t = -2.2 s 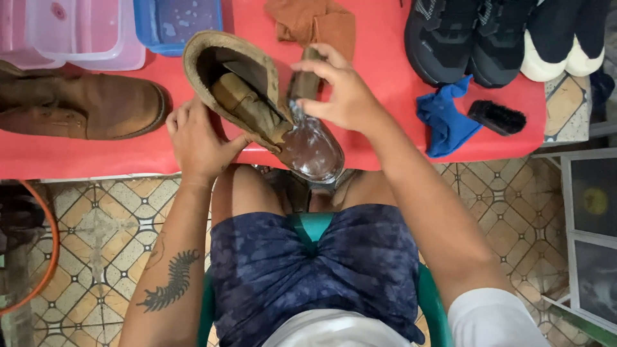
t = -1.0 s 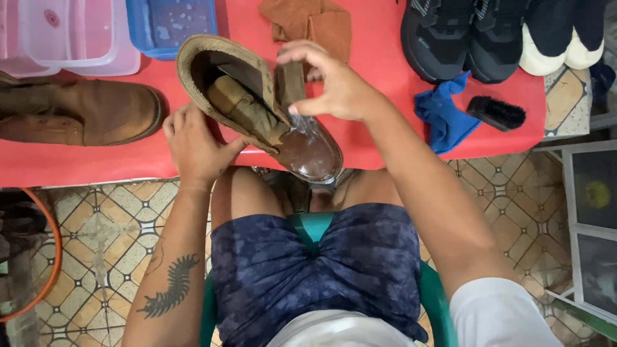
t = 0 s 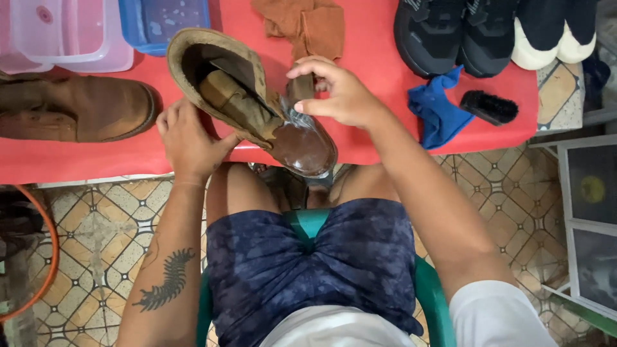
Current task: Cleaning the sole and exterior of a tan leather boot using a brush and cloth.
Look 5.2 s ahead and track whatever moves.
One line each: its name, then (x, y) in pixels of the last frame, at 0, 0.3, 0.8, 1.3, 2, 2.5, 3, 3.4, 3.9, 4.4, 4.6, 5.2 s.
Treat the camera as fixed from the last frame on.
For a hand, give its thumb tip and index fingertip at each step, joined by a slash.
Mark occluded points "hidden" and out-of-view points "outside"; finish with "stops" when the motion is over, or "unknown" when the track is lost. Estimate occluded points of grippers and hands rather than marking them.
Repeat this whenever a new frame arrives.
wooden shoe brush: (301, 94) (339, 134) (330, 124) (354, 146) (375, 87) (373, 95) stops
blue cloth: (438, 109) (438, 109) (438, 109) (438, 109) (438, 109) (431, 96) (286, 102) (300, 112) (294, 104) (313, 125) (318, 135) (330, 157)
left hand: (238, 135)/(199, 97) (240, 135)/(197, 92) (240, 135)/(200, 98) (252, 133)/(197, 89) stops
right hand: (298, 112)/(294, 77) (341, 152)/(328, 123) (330, 138)/(330, 105) (345, 172)/(359, 139) (390, 100)/(388, 87) (429, 111)/(443, 90) (301, 112)/(283, 87) (322, 130)/(298, 119) (308, 124)/(300, 96) (305, 179)/(311, 128) (306, 176)/(315, 140) (308, 187)/(331, 155)

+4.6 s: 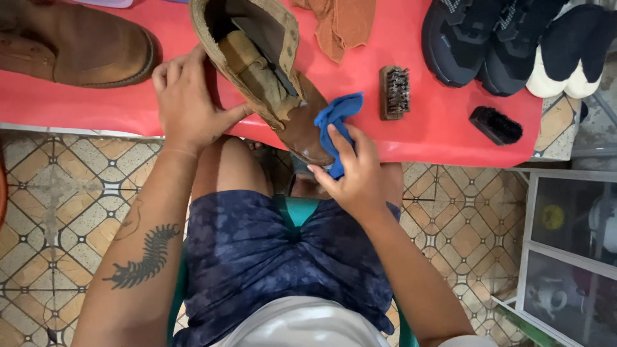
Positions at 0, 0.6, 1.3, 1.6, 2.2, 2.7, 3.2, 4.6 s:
blue cloth: (335, 123) (341, 148) (339, 146) (342, 148) (317, 115) (313, 174) (328, 134) (310, 116)
right hand: (311, 165)/(330, 128) (310, 176)/(341, 146) (329, 171)/(343, 129) (324, 171)/(345, 132) (294, 166)/(299, 133) (317, 184)/(316, 177) (313, 162)/(331, 117) (307, 134)/(301, 101)

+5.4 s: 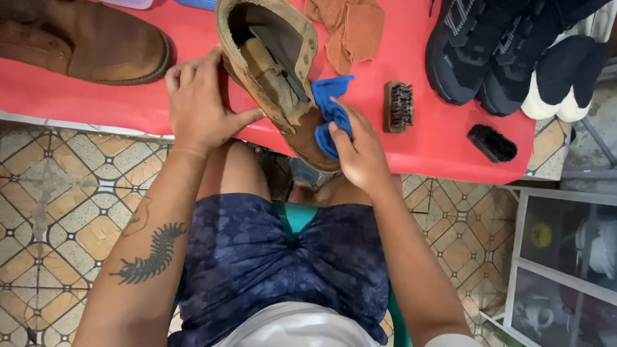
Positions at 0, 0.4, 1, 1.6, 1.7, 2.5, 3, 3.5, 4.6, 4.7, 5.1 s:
tan leather boot: (279, 84) (279, 84) (279, 84) (279, 84) (279, 84) (279, 84) (279, 84) (279, 84) (291, 59) (298, 58) (318, 56)
wooden shoe brush: (398, 106) (398, 106) (398, 106) (398, 106) (398, 106) (398, 106) (398, 106) (402, 105) (420, 117) (415, 116) (404, 120)
blue cloth: (332, 112) (340, 140) (344, 140) (368, 160) (371, 162) (450, 111) (445, 122) stops
left hand: (270, 112)/(220, 48) (272, 115)/(226, 50) (271, 123)/(228, 56) (276, 119)/(221, 51) (277, 118)/(222, 50) (275, 118)/(230, 50) (255, 115)/(229, 71) (261, 115)/(225, 67) (269, 52)/(278, 46) (275, 46)/(286, 42) (343, 83)/outside
right hand: (334, 125)/(332, 101) (342, 160)/(348, 129) (326, 169)/(338, 142) (341, 168)/(352, 153) (348, 171)/(359, 157) (402, 121)/(432, 114) (375, 124)/(415, 124) (386, 123)/(414, 125) (436, 130)/(447, 116) (438, 131)/(440, 112) (437, 127)/(411, 113)

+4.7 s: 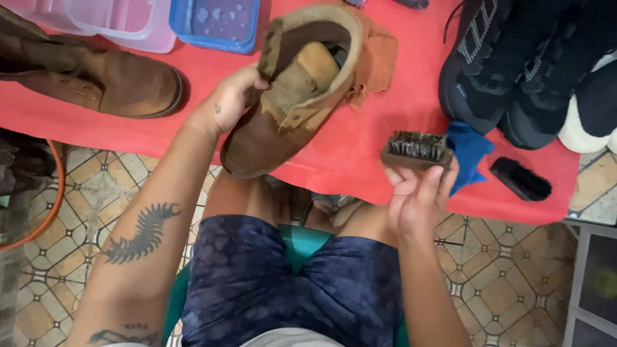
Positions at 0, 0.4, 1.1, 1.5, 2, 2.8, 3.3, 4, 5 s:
wooden shoe brush: (417, 151) (405, 155) (316, 178) (275, 173) (306, 169) (279, 180) (298, 176) (264, 140) (241, 160)
left hand: (268, 85)/(282, 80) (323, 124)/(268, 36) (234, 152)/(222, 126) (250, 186)/(218, 144) (254, 191)/(223, 157) (260, 191)/(230, 163) (261, 196)/(229, 162) (260, 195)/(229, 167) (255, 193)/(227, 168)
right hand: (439, 169)/(445, 148) (439, 165)/(413, 148) (301, 201)/(328, 168) (257, 191)/(285, 169) (277, 187)/(310, 170) (257, 198)/(285, 178) (276, 190)/(304, 172) (238, 162)/(235, 122) (223, 185)/(223, 141)

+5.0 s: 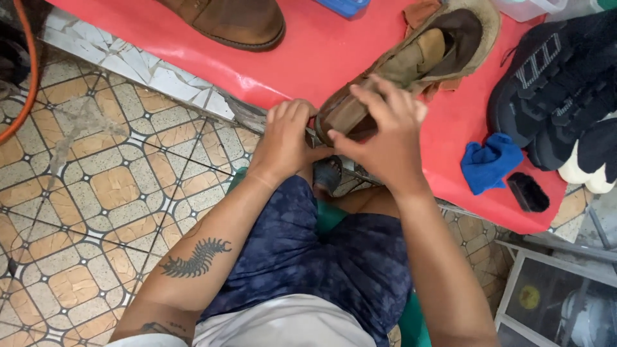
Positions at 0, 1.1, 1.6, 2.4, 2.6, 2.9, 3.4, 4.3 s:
wooden shoe brush: (347, 114) (438, 127) stops
blue cloth: (490, 162) (500, 154) (445, 132) (325, 98) (341, 126) (399, 173) (377, 134) (351, 120)
left hand: (335, 151)/(315, 120) (341, 154)/(322, 112) (336, 155)/(317, 115) (325, 141)/(312, 125) (333, 153)/(317, 121) (344, 159)/(322, 118) (342, 162)/(323, 114) (350, 157)/(329, 109)
right hand: (332, 132)/(351, 89) (483, 151)/(510, 145) (460, 140)/(472, 125) (310, 121)/(325, 123) (359, 119)/(357, 138) (416, 169)/(414, 173) (378, 170)/(382, 136) (364, 147)/(348, 115)

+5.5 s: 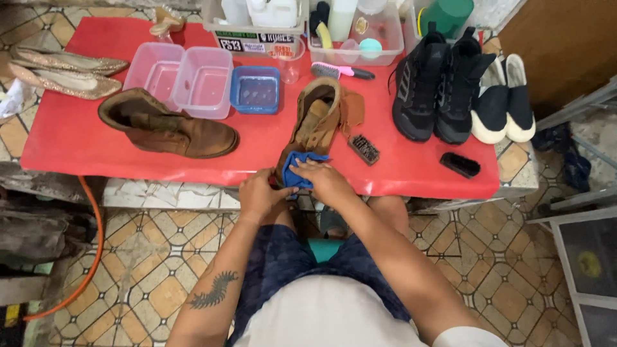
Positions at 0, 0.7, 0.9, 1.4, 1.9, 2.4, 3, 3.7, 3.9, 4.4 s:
blue cloth: (301, 168) (300, 169) (302, 169) (302, 170) (301, 171) (301, 171) (301, 171) (309, 168) (361, 154) (403, 138)
right hand: (315, 188)/(291, 168) (312, 184)/(293, 169) (312, 184)/(293, 170) (311, 183)/(294, 170) (309, 183)/(294, 170) (308, 183)/(294, 169) (312, 185)/(296, 169) (316, 181)/(304, 165) (366, 163)/(364, 149) (366, 165)/(387, 148)

